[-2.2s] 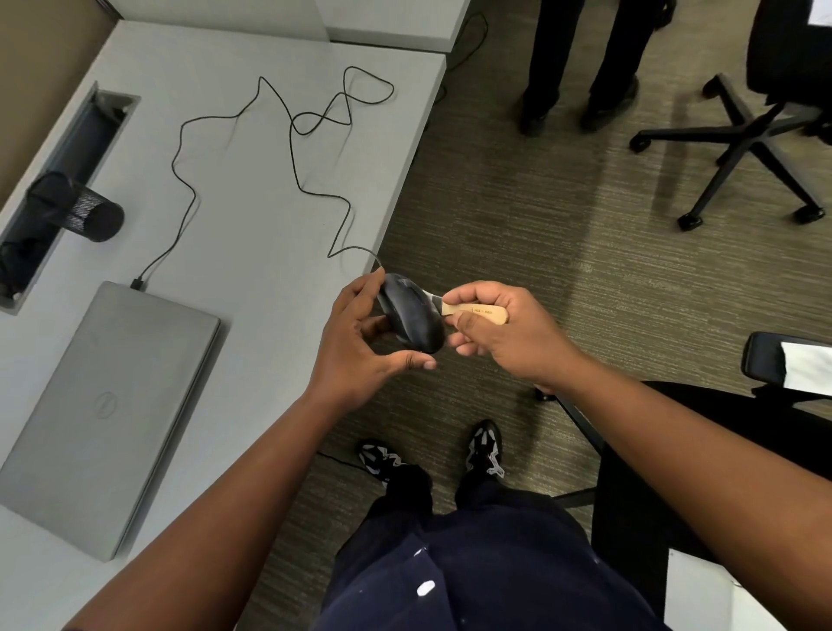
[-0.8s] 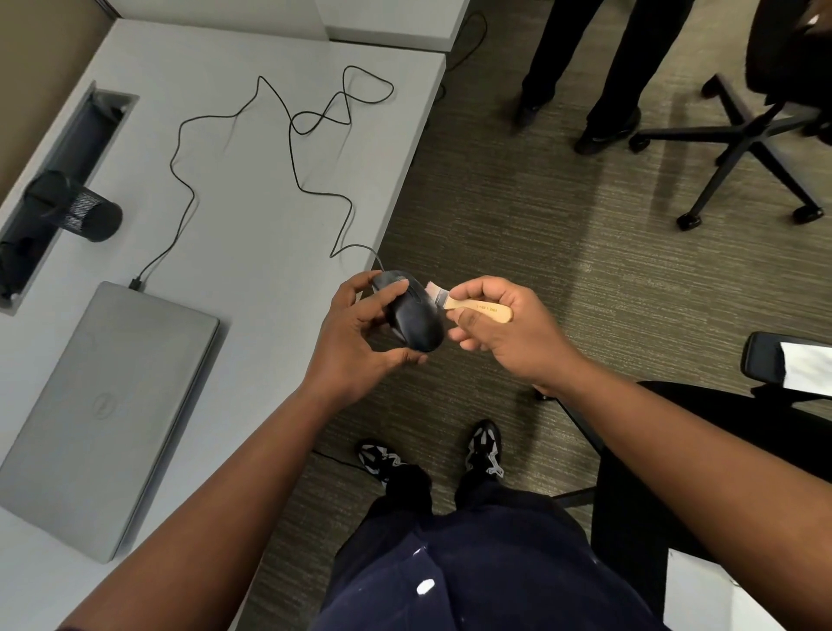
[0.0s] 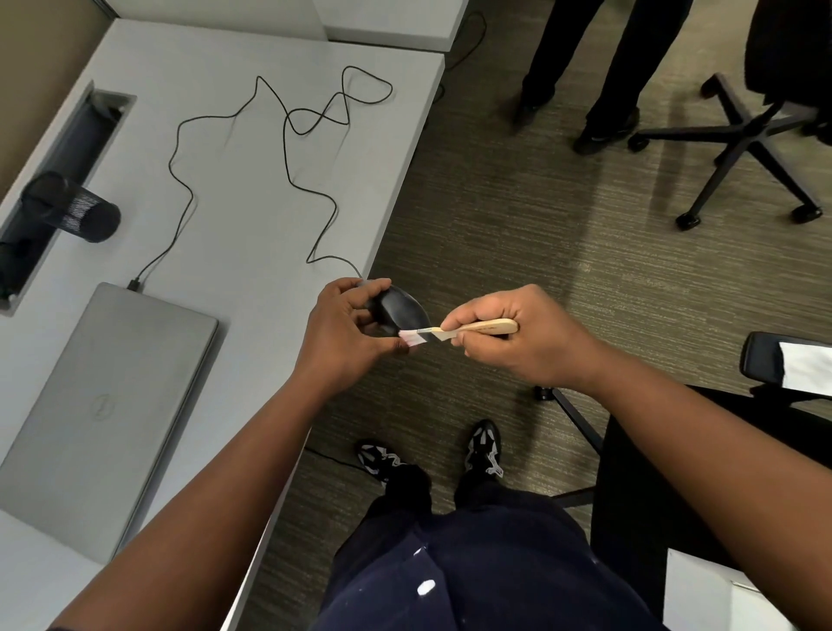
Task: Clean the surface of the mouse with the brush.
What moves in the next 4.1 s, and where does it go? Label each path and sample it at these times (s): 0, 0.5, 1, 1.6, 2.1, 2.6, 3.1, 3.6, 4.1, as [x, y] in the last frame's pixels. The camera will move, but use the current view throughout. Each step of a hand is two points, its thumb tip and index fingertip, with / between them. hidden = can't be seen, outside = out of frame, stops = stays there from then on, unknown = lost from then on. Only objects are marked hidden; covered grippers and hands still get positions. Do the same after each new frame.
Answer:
black wired mouse: [400, 310] [400, 312] [398, 316] [400, 314] [403, 310] [407, 312] [408, 312] [417, 311] [419, 308]
small wooden-handled brush: [460, 332] [459, 331] [480, 313] [483, 322] [444, 327] [460, 326] [480, 309] [480, 285] [469, 292]
left hand: [413, 349]/[388, 278] [413, 349]/[388, 281] [414, 354]/[386, 283] [417, 350]/[387, 281] [421, 345]/[395, 281] [420, 347]/[396, 283] [418, 345]/[396, 282] [426, 353]/[406, 283] [430, 356]/[410, 276]
right hand: [462, 339]/[445, 338] [461, 339]/[443, 337] [475, 324]/[463, 317] [480, 329]/[468, 328] [443, 329]/[426, 326] [457, 330]/[438, 330] [476, 312]/[460, 313] [471, 283]/[458, 281] [459, 292]/[448, 283]

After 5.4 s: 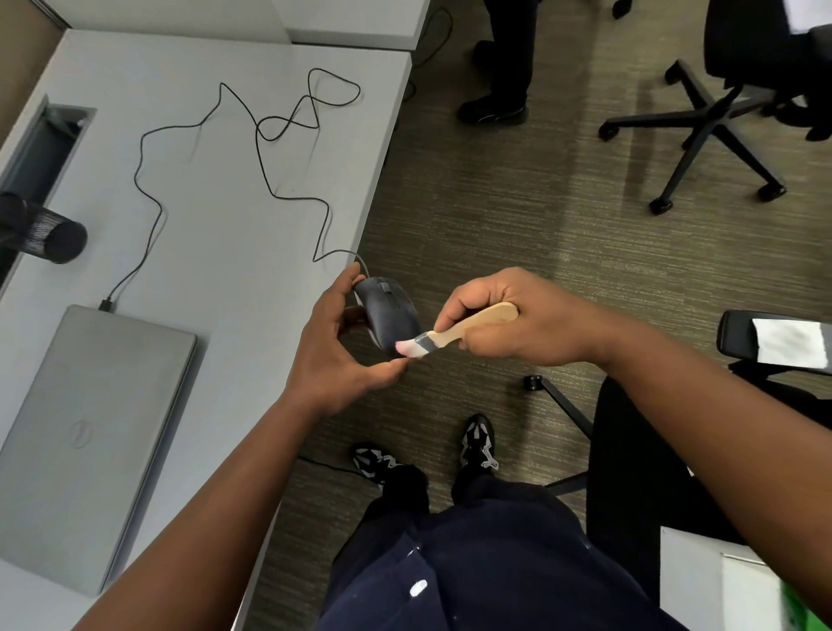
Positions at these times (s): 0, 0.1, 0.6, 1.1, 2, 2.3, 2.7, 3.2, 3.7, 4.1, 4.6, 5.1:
black wired mouse: [389, 315] [386, 316] [386, 316] [394, 322] [401, 325] [397, 324] [408, 330] [411, 333] [407, 335] [400, 331] [400, 330] [396, 325]
small wooden-handled brush: [458, 330] [466, 324] [469, 284] [465, 288] [470, 289] [479, 264] [461, 259] [457, 256] [462, 261] [453, 288] [454, 288] [461, 278]
left hand: [409, 367]/[362, 266] [408, 368]/[360, 267] [408, 371]/[361, 270] [415, 377]/[369, 273] [418, 383]/[380, 278] [415, 385]/[370, 269] [420, 386]/[381, 270] [424, 389]/[385, 276] [423, 390]/[382, 277] [421, 389]/[369, 275] [420, 389]/[371, 274] [420, 383]/[365, 268]
right hand: [472, 340]/[445, 341] [479, 333]/[451, 336] [468, 297]/[452, 283] [461, 276]/[452, 286] [460, 279]/[456, 284] [474, 258]/[482, 256] [460, 247]/[456, 260] [456, 245]/[458, 250] [455, 250]/[461, 252] [455, 275]/[459, 276] [456, 278]/[458, 279] [462, 270]/[465, 269]

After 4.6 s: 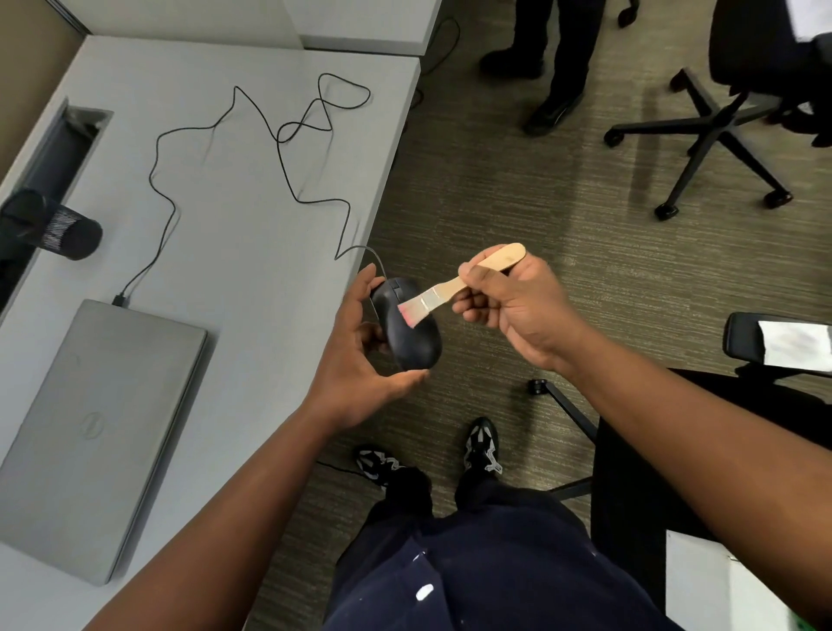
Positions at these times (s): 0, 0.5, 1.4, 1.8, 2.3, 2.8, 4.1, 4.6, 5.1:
black wired mouse: [408, 324] [404, 318] [394, 309] [398, 313] [409, 327] [412, 334] [408, 325] [421, 336] [427, 336]
small wooden-handled brush: [462, 282] [469, 272] [479, 290] [468, 292] [454, 272] [445, 279] [449, 296] [452, 279] [454, 264]
left hand: [427, 382]/[380, 268] [427, 376]/[374, 263] [418, 369]/[367, 263] [419, 373]/[372, 266] [423, 386]/[389, 268] [428, 388]/[392, 270] [428, 380]/[380, 260] [433, 393]/[397, 271] [439, 395]/[397, 271]
right hand: [464, 272]/[466, 273] [469, 265]/[473, 263] [480, 277]/[487, 273] [464, 282]/[468, 277] [443, 261]/[446, 270] [434, 271]/[432, 277] [445, 290]/[442, 299] [446, 273]/[439, 284] [439, 267]/[442, 258]

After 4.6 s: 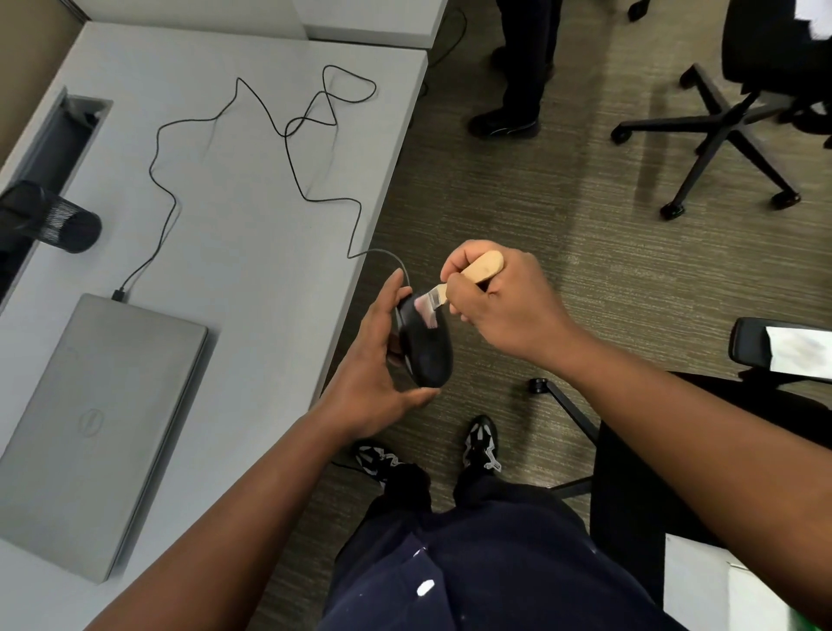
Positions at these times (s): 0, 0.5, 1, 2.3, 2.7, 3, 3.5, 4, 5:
black wired mouse: [425, 340] [432, 340] [431, 343] [441, 354] [440, 348] [439, 349] [439, 355] stops
small wooden-handled brush: [459, 284] [461, 268] [460, 286] [476, 273] [483, 267] [492, 270] [499, 270] [489, 275] [488, 268]
left hand: [436, 397]/[402, 273] [442, 399]/[402, 273] [442, 401]/[403, 270] [442, 417]/[409, 286] [444, 412]/[407, 280] [443, 414]/[411, 284] [445, 419]/[413, 291] stops
right hand: [453, 277]/[445, 288] [446, 271]/[449, 261] [436, 279]/[448, 289] [455, 266]/[464, 278] [465, 258]/[469, 266] [476, 250]/[475, 271] [487, 250]/[483, 269] [475, 259]/[475, 273] [472, 267]/[475, 267]

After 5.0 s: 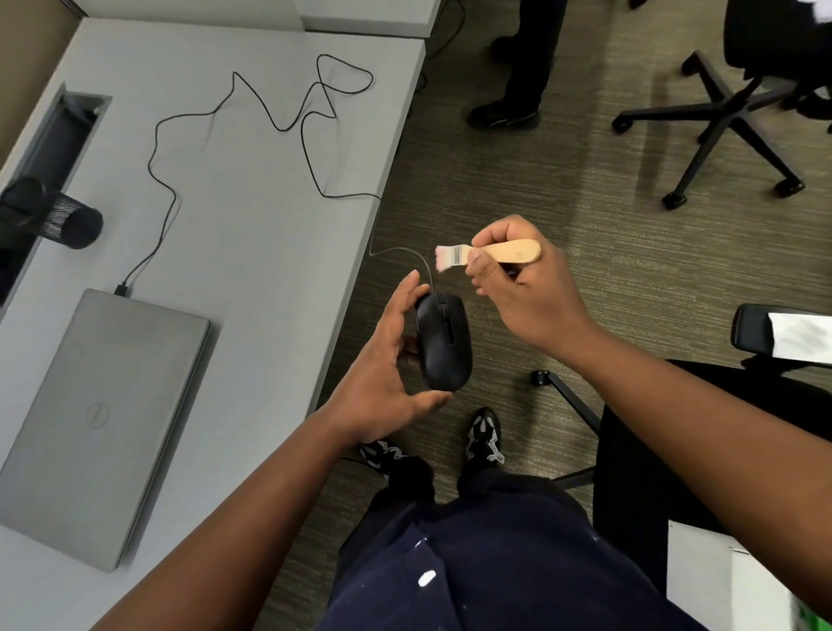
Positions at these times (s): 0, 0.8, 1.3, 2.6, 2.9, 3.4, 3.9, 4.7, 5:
black wired mouse: [443, 342] [440, 345] [436, 346] [428, 334] [424, 331] [422, 329] [417, 327] [411, 323] [413, 318]
small wooden-handled brush: [487, 254] [487, 275] [485, 265] [459, 271] [459, 259] [449, 274] [455, 288] [459, 289] [444, 270]
left hand: [448, 404]/[418, 277] [445, 407]/[415, 282] [441, 409]/[411, 285] [437, 392]/[401, 265] [434, 387]/[394, 262] [432, 387]/[390, 262] [429, 385]/[383, 261] [425, 379]/[371, 255] [425, 376]/[375, 251]
right hand: [472, 253]/[474, 253] [482, 273]/[472, 282] [479, 269]/[468, 272] [450, 281]/[449, 287] [449, 267]/[448, 271] [442, 281]/[442, 290] [448, 287]/[446, 296] [454, 287]/[446, 295] [438, 277]/[435, 284]

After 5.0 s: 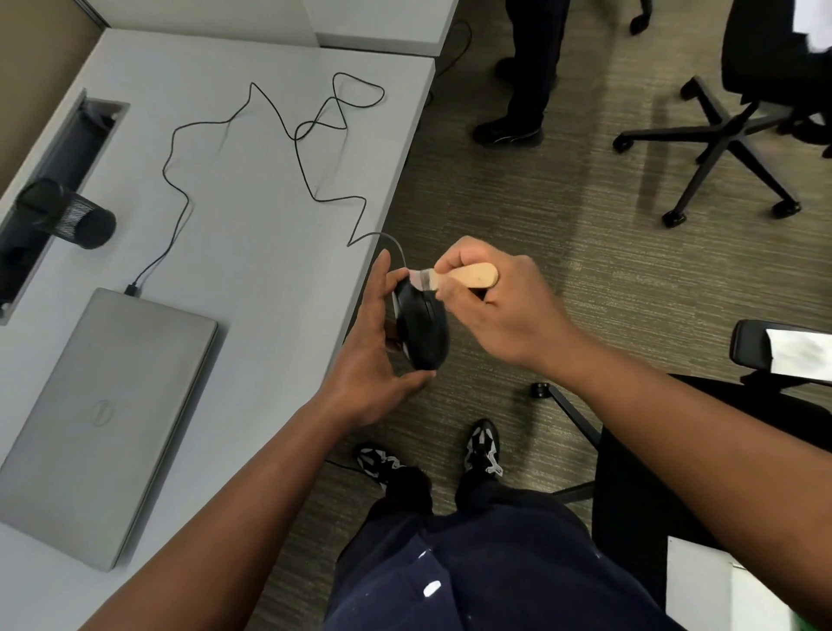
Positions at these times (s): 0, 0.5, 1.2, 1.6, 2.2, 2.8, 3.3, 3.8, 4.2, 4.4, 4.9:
black wired mouse: [421, 324] [420, 327] [412, 325] [415, 328] [418, 324] [412, 330] [410, 329] [411, 327] [407, 334] [411, 335] [412, 340]
small wooden-handled brush: [454, 277] [455, 294] [473, 263] [474, 273] [460, 255] [464, 282] [466, 273] [462, 292] [449, 306] [437, 273] [445, 281]
right hand: [447, 283]/[444, 290] [451, 296]/[446, 304] [463, 269]/[456, 265] [466, 273]/[452, 271] [460, 267]/[447, 264] [464, 277]/[449, 278] [464, 279]/[450, 279] [451, 283]/[448, 292] [440, 311]/[439, 319] [424, 281]/[425, 291] [433, 282]/[432, 290]

